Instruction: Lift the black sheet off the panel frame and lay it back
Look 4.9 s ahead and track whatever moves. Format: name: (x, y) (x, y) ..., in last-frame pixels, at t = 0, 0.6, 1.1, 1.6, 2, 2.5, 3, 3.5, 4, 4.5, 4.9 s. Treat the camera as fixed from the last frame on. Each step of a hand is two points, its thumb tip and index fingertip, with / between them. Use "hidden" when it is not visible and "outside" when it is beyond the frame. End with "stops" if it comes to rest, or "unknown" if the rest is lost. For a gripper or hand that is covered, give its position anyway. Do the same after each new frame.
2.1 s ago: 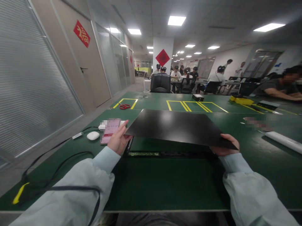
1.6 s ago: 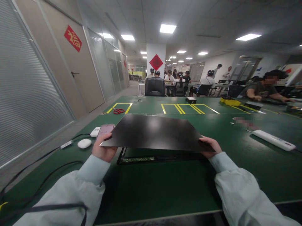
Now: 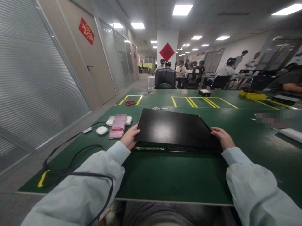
left hand: (141, 131)/(144, 122) (142, 132)/(143, 124) (142, 132)/(140, 127) (143, 136)/(140, 127) (143, 136)/(141, 126) (145, 136)/(144, 126) (143, 133)/(141, 127) (145, 139)/(141, 133) (143, 138)/(141, 132) (145, 142)/(145, 132) (147, 144)/(148, 135)
right hand: (213, 131)/(211, 130) (211, 132)/(209, 132) (211, 133)/(209, 133) (210, 133)/(208, 133) (209, 134)/(208, 134) (209, 136)/(208, 135) (209, 136)/(208, 136) (209, 137)/(208, 136) (209, 137)/(207, 136) (209, 137)/(208, 136) (211, 139)/(208, 134)

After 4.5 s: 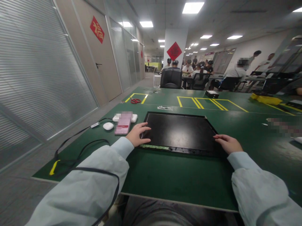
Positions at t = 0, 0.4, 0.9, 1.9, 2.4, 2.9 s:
left hand: (149, 140)/(150, 130) (151, 142)/(153, 134) (146, 144)/(150, 136) (147, 141)/(150, 135) (142, 134)/(147, 128) (144, 129)/(145, 122)

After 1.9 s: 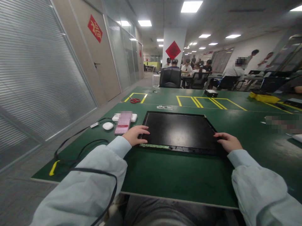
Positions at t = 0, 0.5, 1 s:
left hand: (147, 141)/(149, 134) (142, 134)/(146, 128) (144, 128)/(144, 121)

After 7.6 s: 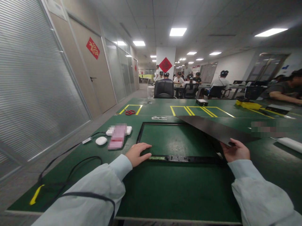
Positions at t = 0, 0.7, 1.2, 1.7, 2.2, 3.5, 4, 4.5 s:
black glossy sheet: (216, 129) (192, 132) (185, 135) (178, 130) (169, 128) (172, 135) (174, 137) (175, 137)
left hand: (150, 154)/(152, 148) (137, 134)/(143, 135) (139, 137)/(142, 135) (138, 140)/(140, 129) (136, 137)/(137, 128) (141, 143)/(142, 134) (142, 145)/(142, 137) (141, 141)/(140, 137)
right hand: (229, 141)/(233, 138) (232, 143)/(226, 134) (230, 143)/(223, 134) (223, 139)/(221, 135) (218, 140)/(215, 134) (220, 141)/(215, 139) unknown

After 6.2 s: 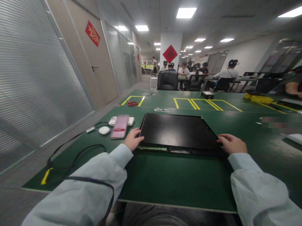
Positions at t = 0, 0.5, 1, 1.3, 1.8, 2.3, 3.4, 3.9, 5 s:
left hand: (144, 138)/(144, 133) (146, 141)/(143, 136) (145, 140)/(143, 135) (145, 140)/(143, 136) (146, 143)/(143, 136) (145, 145)/(143, 137) (143, 138)/(144, 132) (141, 137)/(143, 134) (140, 137)/(143, 133)
right hand: (219, 138)/(218, 138) (220, 138)/(219, 139) (220, 138)/(218, 139) (222, 139)/(219, 139) (221, 139)/(219, 139) (221, 139)/(219, 140) (216, 140)/(213, 137) (212, 140)/(213, 138) (214, 142)/(212, 138)

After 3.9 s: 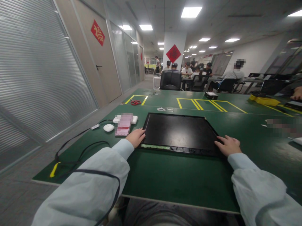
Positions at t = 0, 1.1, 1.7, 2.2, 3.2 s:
left hand: (144, 135)/(146, 132) (143, 135)/(146, 132) (144, 133)/(146, 126) (144, 131)/(143, 125) (149, 128)/(149, 127)

